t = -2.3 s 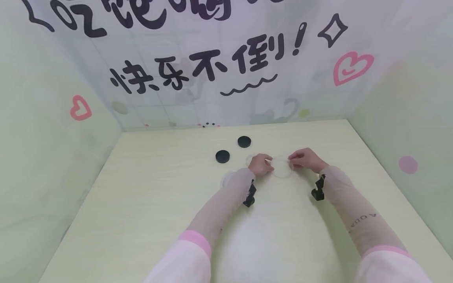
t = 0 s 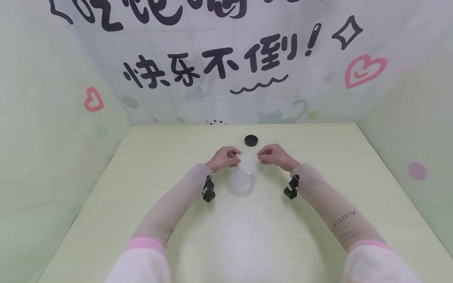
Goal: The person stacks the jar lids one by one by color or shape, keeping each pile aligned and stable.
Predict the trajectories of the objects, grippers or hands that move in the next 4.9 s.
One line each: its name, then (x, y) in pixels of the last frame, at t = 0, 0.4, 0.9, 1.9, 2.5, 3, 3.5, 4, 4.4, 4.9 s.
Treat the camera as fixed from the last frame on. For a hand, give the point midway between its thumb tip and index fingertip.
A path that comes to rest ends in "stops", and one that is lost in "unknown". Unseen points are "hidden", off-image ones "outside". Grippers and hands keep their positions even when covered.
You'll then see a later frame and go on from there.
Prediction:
large clear plastic lid: (248, 163) (244, 171) (242, 179) (241, 181) stops
left hand: (242, 158) (238, 165) (236, 171) (234, 175) (234, 174) (234, 174) (235, 171) (241, 162) (253, 156) (256, 155)
right hand: (260, 157) (256, 165) (252, 171) (250, 174) (250, 174) (250, 174) (253, 170) (261, 162) (265, 155) (267, 154)

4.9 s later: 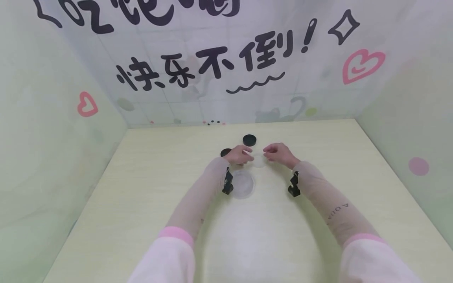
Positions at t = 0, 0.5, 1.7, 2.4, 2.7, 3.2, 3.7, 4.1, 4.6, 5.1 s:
small clear plastic lid: (258, 160) (259, 160) (254, 164) (249, 158) (246, 158) (240, 166) (240, 175) (239, 179) stops
left hand: (254, 155) (255, 157) (251, 162) (246, 155) (242, 154) (237, 162) (235, 170) (235, 174) stops
right hand: (265, 153) (265, 156) (260, 160) (256, 152) (253, 152) (247, 160) (246, 169) (245, 172) (245, 174) (244, 175)

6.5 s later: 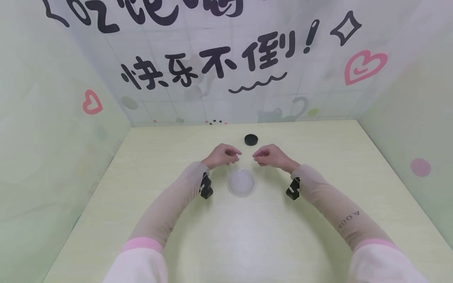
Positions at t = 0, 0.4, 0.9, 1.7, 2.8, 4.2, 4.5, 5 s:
black jar lid: (251, 139) (251, 139) (251, 139) (251, 140) (252, 142) (254, 150) stops
left hand: (241, 156) (244, 149) (247, 142) (248, 139) (250, 144) (250, 151) stops
right hand: (256, 158) (256, 148) (260, 143) (259, 141) (260, 143) (261, 148) stops

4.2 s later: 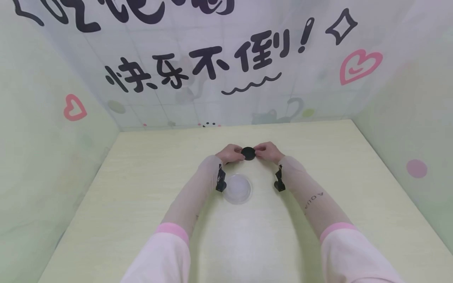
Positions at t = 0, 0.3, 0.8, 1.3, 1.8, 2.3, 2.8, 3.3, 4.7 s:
black jar lid: (248, 153) (248, 154) (248, 155) (248, 153) (240, 150) (229, 149) (223, 153) stops
left hand: (245, 154) (244, 154) (245, 155) (244, 152) (236, 148) (224, 148) (219, 152) (217, 153) (216, 155)
right hand: (256, 151) (256, 152) (256, 153) (256, 150) (248, 146) (236, 146) (231, 150) (230, 152) (229, 154)

